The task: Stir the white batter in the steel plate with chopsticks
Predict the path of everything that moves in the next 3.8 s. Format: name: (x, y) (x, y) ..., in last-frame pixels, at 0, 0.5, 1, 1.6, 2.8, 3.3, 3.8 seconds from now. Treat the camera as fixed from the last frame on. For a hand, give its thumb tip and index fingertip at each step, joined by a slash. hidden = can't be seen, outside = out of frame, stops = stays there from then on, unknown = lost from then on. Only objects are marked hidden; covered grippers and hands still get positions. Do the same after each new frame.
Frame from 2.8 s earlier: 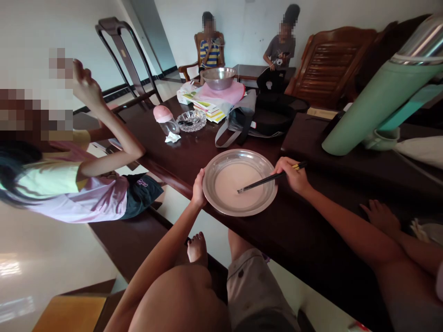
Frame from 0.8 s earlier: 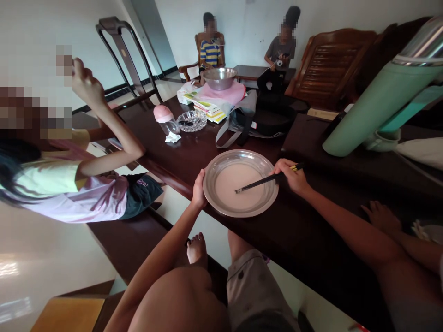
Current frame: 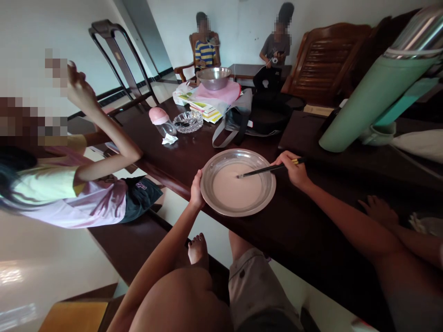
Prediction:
pair of black chopsticks: (271, 168) (266, 177) (272, 172) (271, 168) (265, 178) (272, 170) (265, 178)

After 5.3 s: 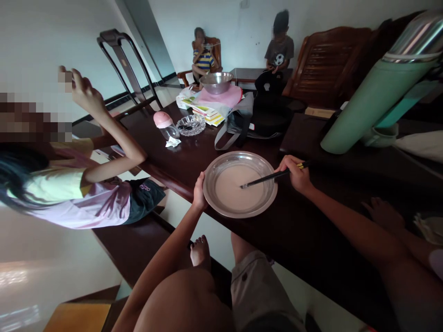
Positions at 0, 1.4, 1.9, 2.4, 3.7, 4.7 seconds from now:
pair of black chopsticks: (273, 175) (264, 179) (274, 174) (266, 176) (267, 174) (271, 172)

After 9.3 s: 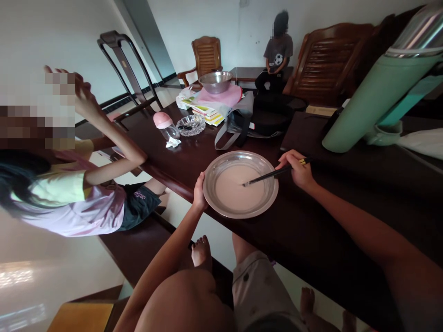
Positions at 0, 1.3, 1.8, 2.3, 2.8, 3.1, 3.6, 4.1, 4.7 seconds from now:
pair of black chopsticks: (276, 172) (276, 174) (266, 176) (276, 176) (269, 172) (268, 173) (274, 178) (274, 171) (270, 170)
right hand: (285, 156)/(278, 164) (284, 157)/(277, 164) (276, 162)/(271, 168) (284, 157)/(276, 165) (278, 160)/(273, 165) (278, 160)/(273, 165) (282, 157)/(275, 165) (283, 156)/(277, 164) (279, 158)/(275, 164)

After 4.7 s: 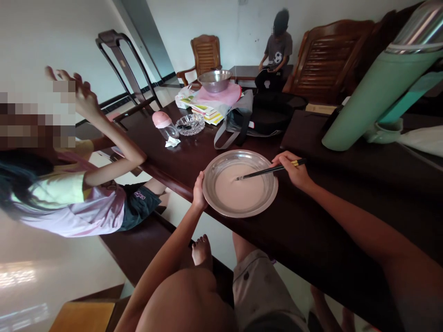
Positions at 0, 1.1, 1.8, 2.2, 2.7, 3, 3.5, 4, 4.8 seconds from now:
right hand: (280, 157)/(276, 163) (284, 156)/(278, 163) (281, 158)/(276, 164) (276, 160)/(271, 166) (284, 156)/(277, 163) (283, 157)/(276, 163) (276, 164)/(271, 169) (286, 157)/(280, 164) (290, 153)/(282, 163)

